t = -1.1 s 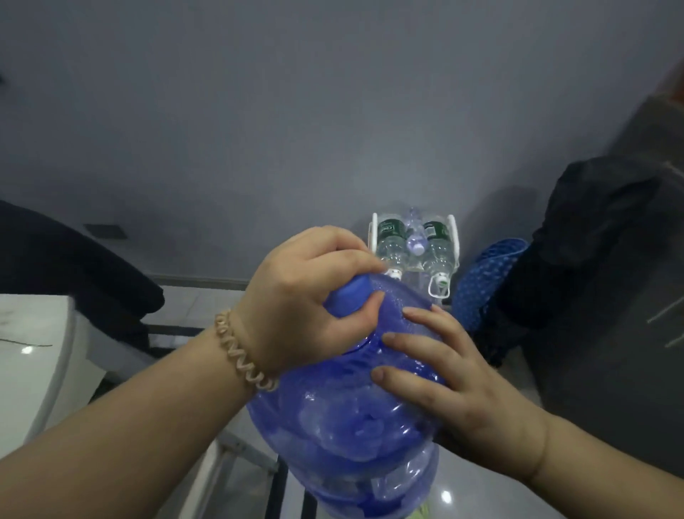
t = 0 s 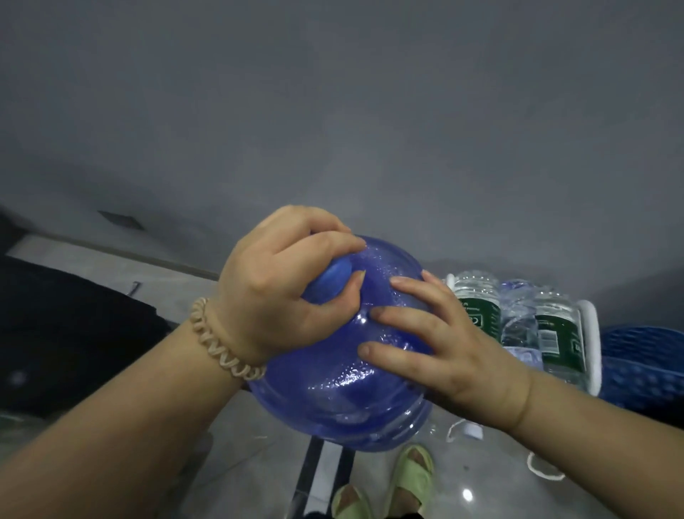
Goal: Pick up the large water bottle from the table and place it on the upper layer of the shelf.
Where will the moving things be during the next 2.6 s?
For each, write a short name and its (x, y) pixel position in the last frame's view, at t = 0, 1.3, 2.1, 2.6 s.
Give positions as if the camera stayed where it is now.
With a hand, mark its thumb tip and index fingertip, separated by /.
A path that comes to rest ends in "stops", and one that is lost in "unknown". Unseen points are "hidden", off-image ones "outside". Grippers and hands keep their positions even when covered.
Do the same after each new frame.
large blue water bottle: (342, 342) (339, 249) (360, 269) (373, 282)
left hand: (356, 260)/(350, 239) (349, 220)/(348, 212) (371, 244)/(370, 237) (393, 257)/(393, 251)
right hand: (387, 346)/(365, 333) (357, 266)/(350, 254) (381, 283)/(371, 271) (401, 301)/(391, 286)

